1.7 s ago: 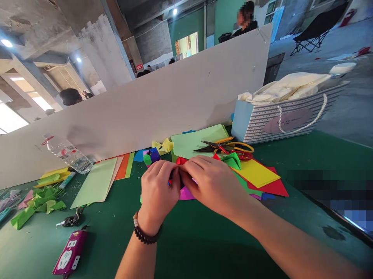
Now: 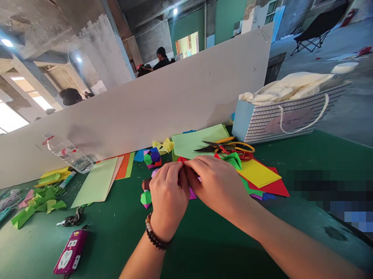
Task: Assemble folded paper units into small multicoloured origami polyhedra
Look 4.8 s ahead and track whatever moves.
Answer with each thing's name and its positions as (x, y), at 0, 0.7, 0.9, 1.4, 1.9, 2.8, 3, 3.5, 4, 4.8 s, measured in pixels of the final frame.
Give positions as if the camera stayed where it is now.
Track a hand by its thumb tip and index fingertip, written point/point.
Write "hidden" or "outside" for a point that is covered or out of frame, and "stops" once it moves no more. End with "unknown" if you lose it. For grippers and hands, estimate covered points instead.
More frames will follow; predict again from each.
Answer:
dark blue, red and purple origami polyhedron: (183, 175) (186, 175) (187, 176) (178, 176) (181, 180) (180, 182) (181, 182) (181, 183) (182, 170) (182, 170)
left hand: (181, 171)/(185, 166) (178, 170)/(186, 164) (180, 170)/(188, 164) (173, 169)/(178, 165) (176, 171)/(181, 169) (177, 171)/(180, 170) (177, 170)/(180, 169) (178, 172)/(181, 169) (175, 170)/(178, 170) (176, 168)/(177, 181)
right hand: (191, 168)/(187, 172) (193, 164)/(190, 169) (193, 166)/(191, 173) (187, 170)/(178, 164) (187, 171)/(180, 171) (182, 171)/(185, 179) (182, 174)/(193, 186) (184, 175)/(196, 186) (188, 168)/(206, 178) (188, 169)/(201, 179)

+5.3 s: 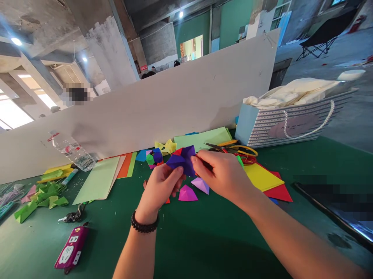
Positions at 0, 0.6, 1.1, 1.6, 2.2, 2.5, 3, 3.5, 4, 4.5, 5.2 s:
dark blue, red and purple origami polyhedron: (183, 160) (186, 156) (184, 158) (198, 198) (199, 220) (200, 218) (200, 219) (200, 222) (198, 215) (197, 202) (202, 213)
left hand: (184, 166)/(182, 180) (181, 161)/(181, 175) (179, 164)/(173, 175) (189, 200)/(183, 206) (191, 217)/(183, 220) (194, 210)/(190, 213) (192, 210)/(194, 211) (191, 211)/(194, 215) (192, 204)/(195, 204) (191, 206)/(188, 214) (193, 206)/(190, 216)
right hand: (194, 159)/(208, 173) (195, 157)/(206, 171) (192, 160)/(201, 173) (198, 187)/(197, 190) (198, 211)/(197, 210) (199, 207)/(198, 208) (197, 207)/(196, 209) (199, 207)/(201, 213) (199, 203)/(202, 207) (202, 198)/(201, 194) (198, 202)/(197, 203)

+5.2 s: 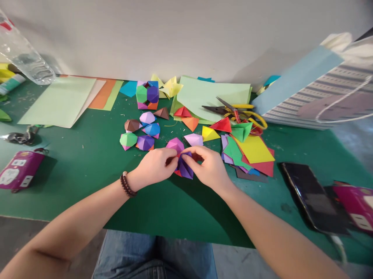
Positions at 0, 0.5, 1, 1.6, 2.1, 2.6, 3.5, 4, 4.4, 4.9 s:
left hand: (175, 159)/(170, 167) (173, 163)/(169, 169) (174, 157)/(177, 163) (175, 157)/(175, 163) (175, 157)/(174, 161) (174, 159)/(176, 162) (182, 155)/(183, 153) (177, 155)/(178, 155) (177, 155)/(179, 157) (178, 158)/(182, 156)
right hand: (184, 155)/(181, 156) (179, 159)/(177, 160) (185, 156)/(182, 157) (183, 159)/(182, 163) (184, 157)/(180, 160) (185, 159)/(183, 164) (190, 149)/(185, 148) (186, 154)/(182, 148) (184, 154)/(182, 149) (184, 153)/(182, 153)

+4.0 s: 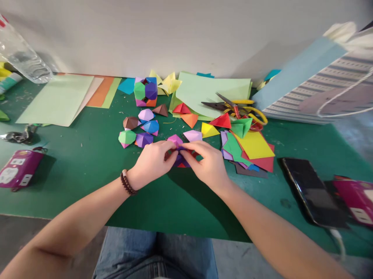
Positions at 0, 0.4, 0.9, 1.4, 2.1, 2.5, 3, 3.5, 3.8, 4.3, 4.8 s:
dark blue, red and purple origami polyhedron: (182, 158) (182, 159) (182, 161) (179, 163) (179, 166) (179, 165) (179, 164) (179, 165) (181, 165) (181, 143) (179, 144)
left hand: (176, 152)/(177, 152) (176, 152)/(177, 154) (177, 155)/(181, 153) (173, 157)/(174, 149) (171, 158)/(172, 153) (177, 153)/(179, 156) (177, 155)/(177, 158) (175, 154)/(175, 159) (175, 154)/(175, 161) (176, 139)/(175, 137) (177, 146)/(173, 133)
right hand: (185, 150)/(181, 145) (183, 151)/(181, 146) (183, 149)/(180, 149) (180, 154)/(178, 153) (181, 156)/(181, 161) (181, 155)/(181, 160) (185, 155)/(182, 158) (184, 156)/(183, 162) (185, 156)/(186, 163) (196, 143)/(192, 141) (198, 139)/(195, 132)

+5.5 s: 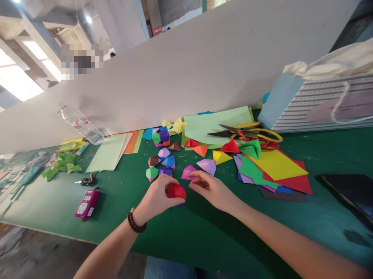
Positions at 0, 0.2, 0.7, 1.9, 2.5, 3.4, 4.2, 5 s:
dark blue, red and purple origami polyhedron: (176, 194) (159, 197) (154, 185) (151, 182) stops
orange folded paper unit: (200, 150) (200, 150) (200, 150) (200, 150) (200, 150) (200, 150) (201, 155) (186, 175)
left hand: (185, 201)/(180, 187) (165, 199)/(160, 188) (154, 193)/(151, 181) (189, 183)/(192, 181) (198, 192)/(203, 186) (196, 190)/(201, 187) (199, 193)/(205, 192) (187, 174)/(195, 182)
right hand: (190, 185)/(187, 178) (193, 184)/(189, 178) (202, 173)/(199, 170) (209, 161)/(212, 152) (209, 161)/(211, 151) (203, 152)/(202, 146) (202, 157)/(203, 150) (191, 177)/(187, 168)

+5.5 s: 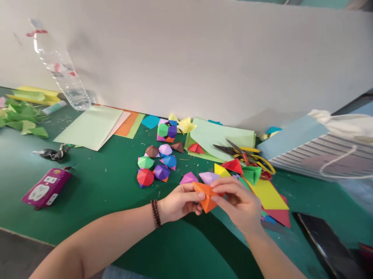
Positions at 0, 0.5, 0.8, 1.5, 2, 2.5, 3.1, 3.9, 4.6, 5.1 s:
orange folded paper unit: (206, 196) (216, 236) (216, 244) (217, 235) (217, 237) (219, 246) (210, 205) (206, 194) (204, 176) (203, 176)
lilac folded paper unit: (209, 178) (209, 178) (209, 178) (209, 178) (209, 178) (209, 178) (220, 179) (204, 183) (193, 173) (192, 177)
left hand: (205, 195)/(207, 197) (213, 259)/(211, 239) (208, 257)/(209, 246) (207, 246)/(216, 236) (207, 250)/(217, 241) (206, 259)/(215, 249) (209, 213)/(220, 198) (209, 201)/(211, 193) (195, 178)/(189, 165) (195, 178)/(195, 178)
right hand: (211, 193)/(213, 192) (254, 173)/(244, 174) (209, 181)/(208, 172) (193, 187)/(192, 179) (200, 185)/(198, 178) (219, 178)/(217, 169) (220, 184)/(217, 168) (210, 199)/(206, 184) (213, 184)/(215, 174) (205, 185)/(205, 170)

